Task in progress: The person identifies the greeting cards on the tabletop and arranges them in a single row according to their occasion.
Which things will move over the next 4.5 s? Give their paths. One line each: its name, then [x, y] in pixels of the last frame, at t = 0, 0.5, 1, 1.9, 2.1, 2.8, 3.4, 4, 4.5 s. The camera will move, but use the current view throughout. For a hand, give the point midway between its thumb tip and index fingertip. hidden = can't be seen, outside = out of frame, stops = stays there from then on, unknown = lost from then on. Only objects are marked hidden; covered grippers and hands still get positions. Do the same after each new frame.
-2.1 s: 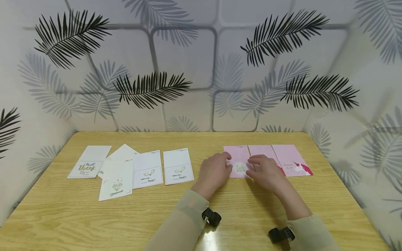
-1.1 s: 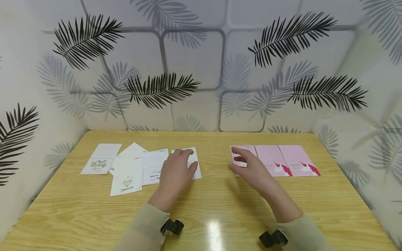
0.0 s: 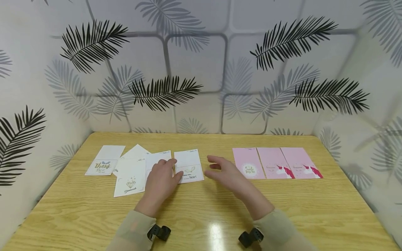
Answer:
white greeting card with gold motif and 'heart' text: [188, 166] [189, 166] [189, 166] [189, 165] [189, 164] [189, 163] [194, 155] [213, 150] [221, 154]
left hand: [181, 164] [182, 168] [182, 168] [182, 168] [182, 168] [182, 168] [184, 160] [202, 153] [211, 156]
right hand: [207, 161] [203, 161] [201, 162] [201, 163] [201, 162] [200, 164] [207, 156] [225, 153] [233, 157]

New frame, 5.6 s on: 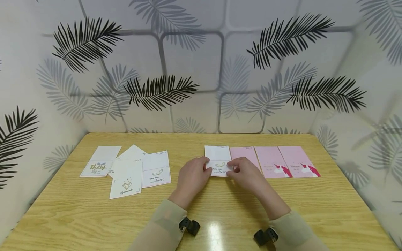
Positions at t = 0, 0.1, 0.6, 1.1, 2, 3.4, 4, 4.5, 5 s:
left hand: [210, 162] [210, 162] [210, 165] [210, 165] [210, 165] [155, 158] [148, 164] [149, 168] [150, 170]
right hand: [226, 166] [226, 167] [225, 169] [224, 171] [224, 168] [182, 160] [172, 163] [171, 163] [170, 166]

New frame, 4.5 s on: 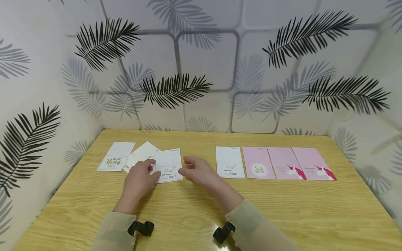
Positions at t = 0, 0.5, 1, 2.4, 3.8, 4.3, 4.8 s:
white greeting card with gold motif and 'heart' text: [168, 165] [168, 165] [168, 165] [169, 163] [199, 149] [202, 153] [203, 157]
left hand: [162, 165] [162, 167] [162, 167] [162, 164] [190, 150] [193, 154] [194, 158]
right hand: [184, 161] [183, 163] [181, 165] [179, 164] [212, 153] [213, 157] [213, 162]

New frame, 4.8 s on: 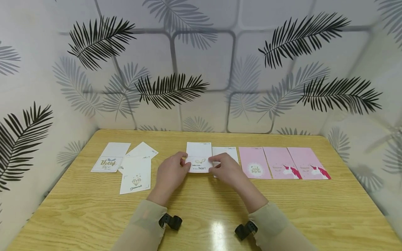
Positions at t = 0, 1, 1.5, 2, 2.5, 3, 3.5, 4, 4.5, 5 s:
left hand: [190, 158] [191, 160] [191, 161] [191, 162] [191, 163] [191, 164] [191, 163] [183, 157] [157, 156] [139, 159]
right hand: [210, 162] [208, 166] [207, 166] [206, 172] [206, 171] [208, 165] [208, 166] [207, 161] [191, 159] [176, 161]

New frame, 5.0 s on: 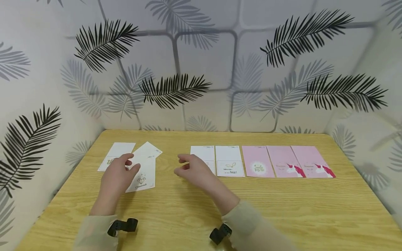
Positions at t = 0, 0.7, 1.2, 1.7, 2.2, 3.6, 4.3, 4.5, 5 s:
cream greeting card with gold diamond: [141, 173] [141, 173] [141, 174] [143, 173] [146, 172] [150, 166] [163, 159] [165, 158] [170, 154]
white greeting card with gold 'thank' lettering: [117, 156] [117, 156] [117, 156] [117, 156] [117, 156] [117, 156] [116, 156] [111, 159] [106, 160]
left hand: [143, 158] [138, 165] [139, 167] [141, 167] [143, 167] [144, 163] [139, 163] [138, 162] [146, 153]
right hand: [179, 160] [167, 165] [164, 169] [160, 170] [160, 171] [163, 166] [175, 160] [177, 159] [181, 156]

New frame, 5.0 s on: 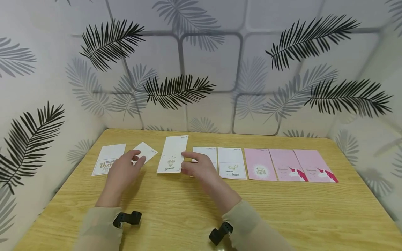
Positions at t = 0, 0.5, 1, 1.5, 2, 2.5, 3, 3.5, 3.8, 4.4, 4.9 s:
cream greeting card with gold diamond: [173, 154] [178, 150] [179, 153] [178, 156] [178, 159] stops
left hand: [148, 153] [168, 153] [171, 156] [170, 159] [169, 161] [169, 162] [168, 163] [168, 164] [168, 163] [150, 153] [138, 148]
right hand: [184, 156] [190, 153] [193, 157] [190, 161] [188, 165] [187, 164] [185, 168] [185, 168] [185, 167] [181, 157] [165, 159]

